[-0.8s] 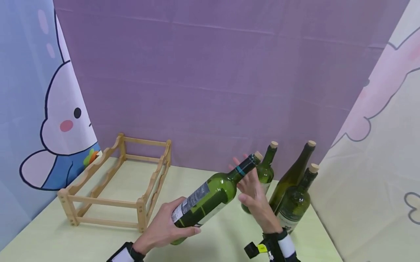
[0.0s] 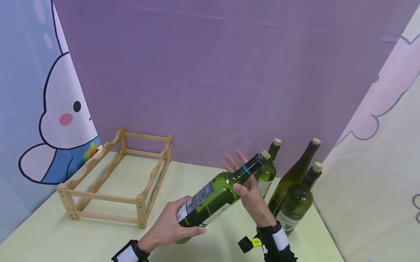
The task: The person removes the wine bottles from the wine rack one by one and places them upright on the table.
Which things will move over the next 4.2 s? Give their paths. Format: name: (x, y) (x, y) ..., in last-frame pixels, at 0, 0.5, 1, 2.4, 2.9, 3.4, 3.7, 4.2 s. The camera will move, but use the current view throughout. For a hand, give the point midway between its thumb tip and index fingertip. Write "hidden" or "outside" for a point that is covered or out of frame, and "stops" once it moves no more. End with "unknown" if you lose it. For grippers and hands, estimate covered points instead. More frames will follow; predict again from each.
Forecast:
green wine bottle with teal neck band: (218, 196) (213, 194) (213, 192) (223, 202) (223, 205) (228, 207) (233, 206) (242, 204)
left hand: (200, 213) (198, 210) (199, 210) (208, 216) (206, 214) (195, 207) (187, 201) (173, 190)
right hand: (232, 164) (225, 159) (222, 151) (224, 178) (222, 182) (225, 183) (229, 182) (238, 180)

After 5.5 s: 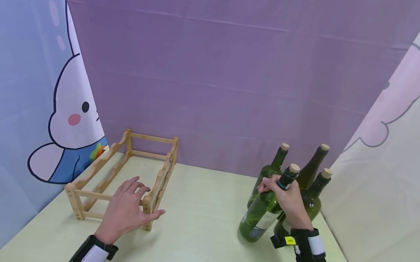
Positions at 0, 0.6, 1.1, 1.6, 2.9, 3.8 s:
left hand: (157, 199) (152, 204) (150, 204) (150, 204) (149, 204) (155, 200)

